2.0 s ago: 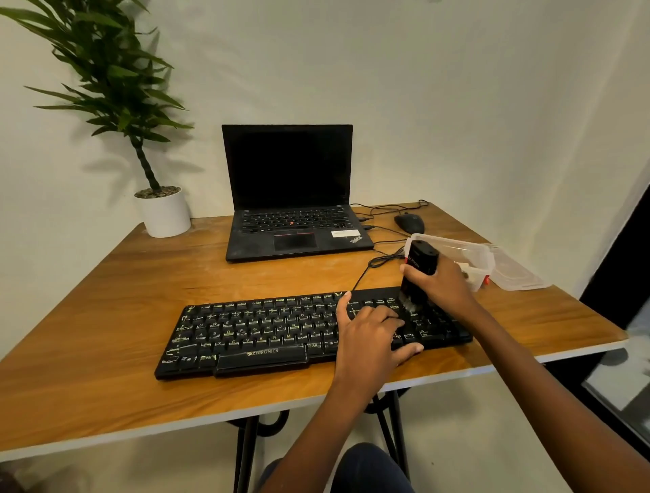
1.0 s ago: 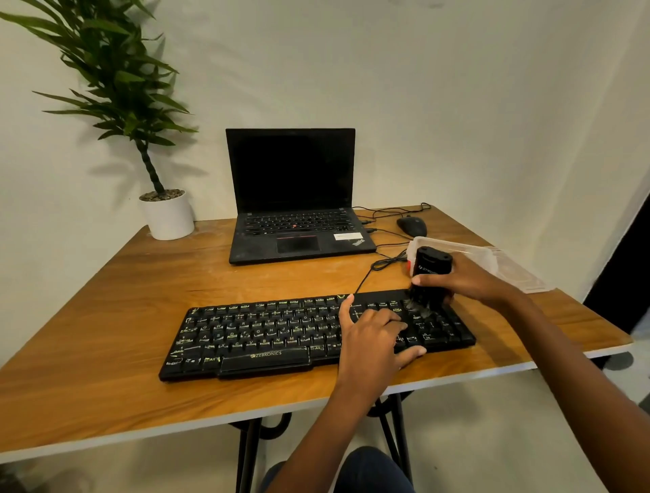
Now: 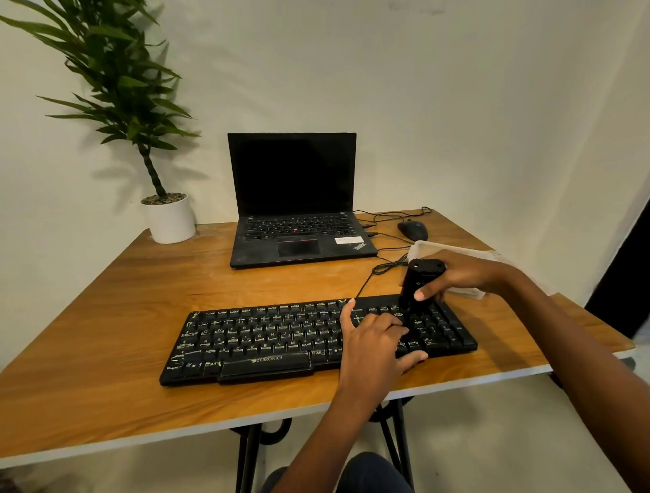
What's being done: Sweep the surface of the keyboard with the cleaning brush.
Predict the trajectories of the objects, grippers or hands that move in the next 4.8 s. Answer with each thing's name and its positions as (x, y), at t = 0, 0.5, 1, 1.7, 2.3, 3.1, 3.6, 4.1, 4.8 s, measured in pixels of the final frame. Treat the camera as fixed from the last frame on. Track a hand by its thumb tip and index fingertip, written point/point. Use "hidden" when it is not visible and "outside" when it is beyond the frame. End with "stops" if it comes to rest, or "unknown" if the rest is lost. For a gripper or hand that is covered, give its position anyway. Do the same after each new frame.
black cleaning brush: (419, 287) (418, 284) (423, 283) (436, 291) (434, 294) (435, 303) (452, 311) (454, 309) (422, 270)
right hand: (413, 294)/(405, 286) (411, 293)/(409, 285) (411, 298)/(410, 283) (427, 301)/(420, 289) (425, 305)/(418, 293) (416, 307)/(420, 298) (428, 308)/(438, 297) (429, 306)/(436, 294) (405, 261)/(413, 260)

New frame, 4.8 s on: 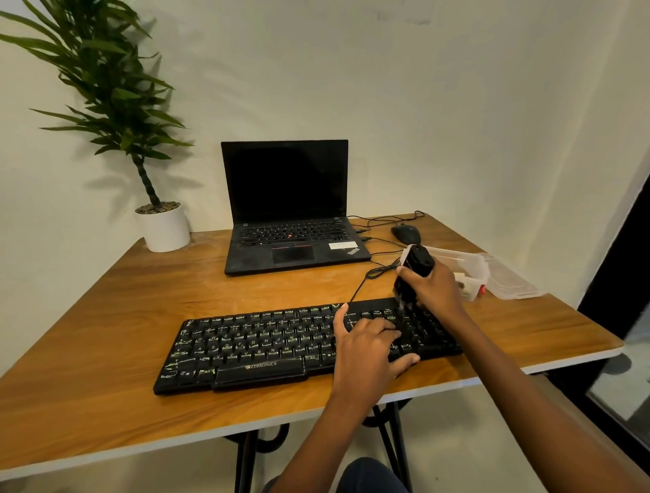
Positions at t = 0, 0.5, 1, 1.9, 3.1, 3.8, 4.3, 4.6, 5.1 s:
black cleaning brush: (413, 273) (434, 286) (463, 317) (467, 290) (401, 291) (403, 286) (403, 283) (394, 280) (390, 281)
left hand: (424, 353)/(405, 341) (425, 352)/(404, 341) (424, 352)/(403, 341) (413, 355)/(394, 340) (397, 354)/(375, 347) stops
right hand: (397, 265)/(405, 264) (414, 279)/(422, 276) (440, 304)/(444, 303) (451, 273)/(454, 269) (386, 282)/(390, 280) (386, 275)/(392, 269) (388, 272)/(392, 267) (378, 269)/(383, 264) (375, 269)/(383, 268)

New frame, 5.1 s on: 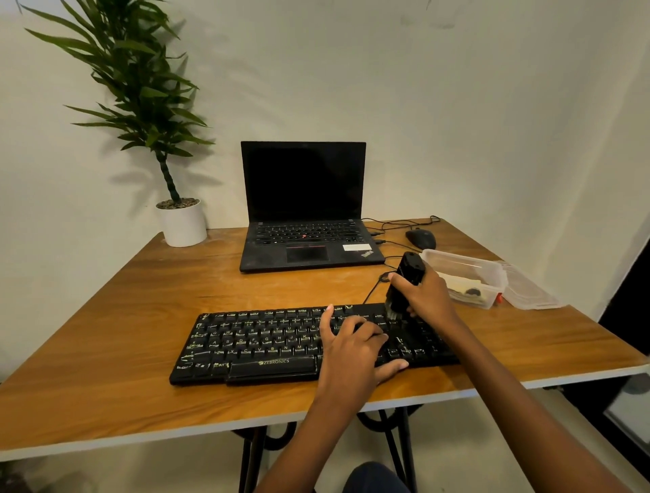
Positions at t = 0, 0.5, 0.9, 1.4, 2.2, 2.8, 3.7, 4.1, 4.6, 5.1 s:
black cleaning brush: (405, 285) (403, 294) (397, 297) (407, 293) (393, 293) (393, 289) (427, 307) (436, 315) (437, 311) (434, 310)
right hand: (390, 272)/(399, 271) (386, 280)/(393, 280) (382, 285)/(388, 285) (389, 285)/(395, 279) (380, 279)/(385, 281) (377, 278)/(382, 277) (406, 296)/(416, 286) (418, 298)/(425, 287) (419, 297)/(429, 285) (416, 299)/(426, 293)

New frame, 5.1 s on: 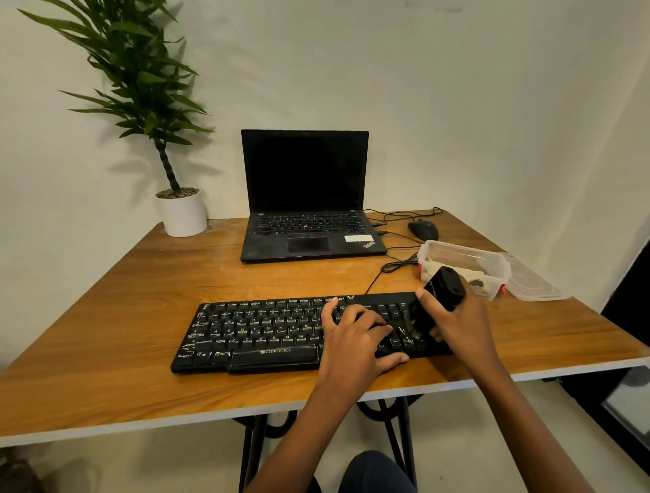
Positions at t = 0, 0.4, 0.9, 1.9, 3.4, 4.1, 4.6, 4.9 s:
black cleaning brush: (437, 300) (423, 296) (418, 299) (430, 304) (434, 314) (416, 310) (425, 287) (457, 291)
right hand: (418, 288)/(429, 282) (407, 284)/(416, 277) (399, 287)/(408, 280) (409, 295)/(417, 286) (414, 297)/(420, 296) (398, 296)/(405, 298) (407, 278)/(415, 271) (436, 276)/(443, 266)

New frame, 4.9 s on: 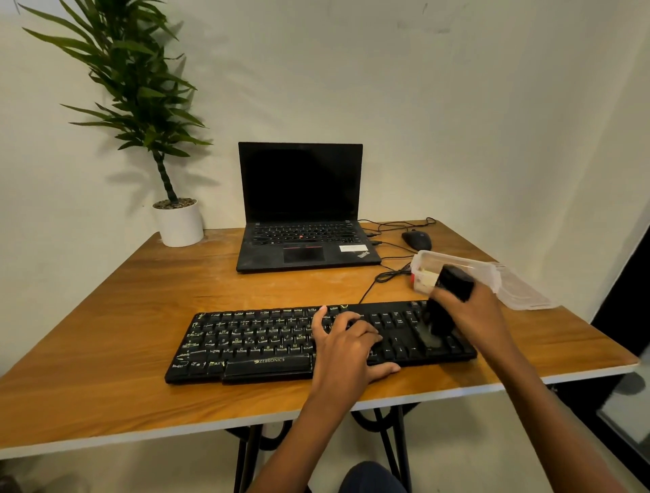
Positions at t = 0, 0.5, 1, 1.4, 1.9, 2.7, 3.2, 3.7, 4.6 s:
black cleaning brush: (447, 301) (448, 323) (451, 307) (444, 271) (491, 309) (371, 280) (370, 286) (360, 292) (359, 290)
left hand: (405, 362)/(381, 349) (405, 362)/(381, 348) (405, 363)/(381, 350) (406, 363)/(382, 350) (402, 367)/(380, 347) (338, 358)/(309, 337) stops
right hand: (427, 286)/(433, 276) (425, 308)/(434, 305) (433, 297)/(439, 285) (426, 265)/(435, 253) (476, 291)/(480, 284) (357, 269)/(367, 263) (356, 276)/(364, 265) (343, 279)/(358, 269) (338, 281)/(358, 270)

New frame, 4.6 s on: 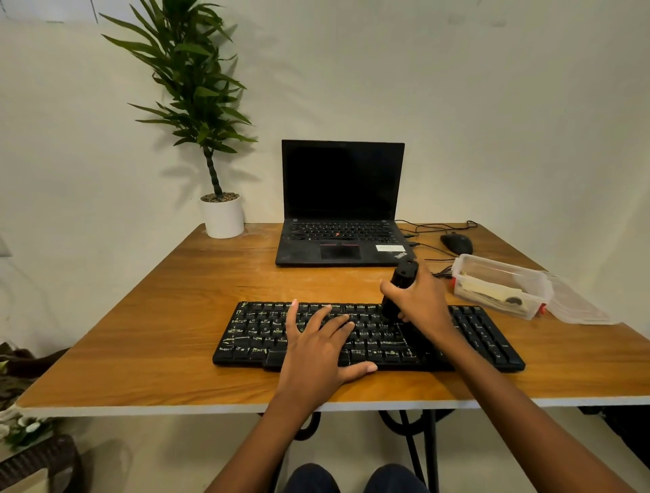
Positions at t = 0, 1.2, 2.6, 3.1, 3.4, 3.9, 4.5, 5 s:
black cleaning brush: (399, 290) (419, 304) (404, 296) (420, 321) (425, 316) (423, 323) (385, 309) (396, 318)
right hand: (379, 280)/(399, 269) (402, 296)/(411, 281) (383, 295)/(390, 275) (399, 313)/(407, 302) (404, 316)/(411, 298) (400, 323)/(406, 304) (372, 310)/(375, 292) (382, 321)/(385, 305)

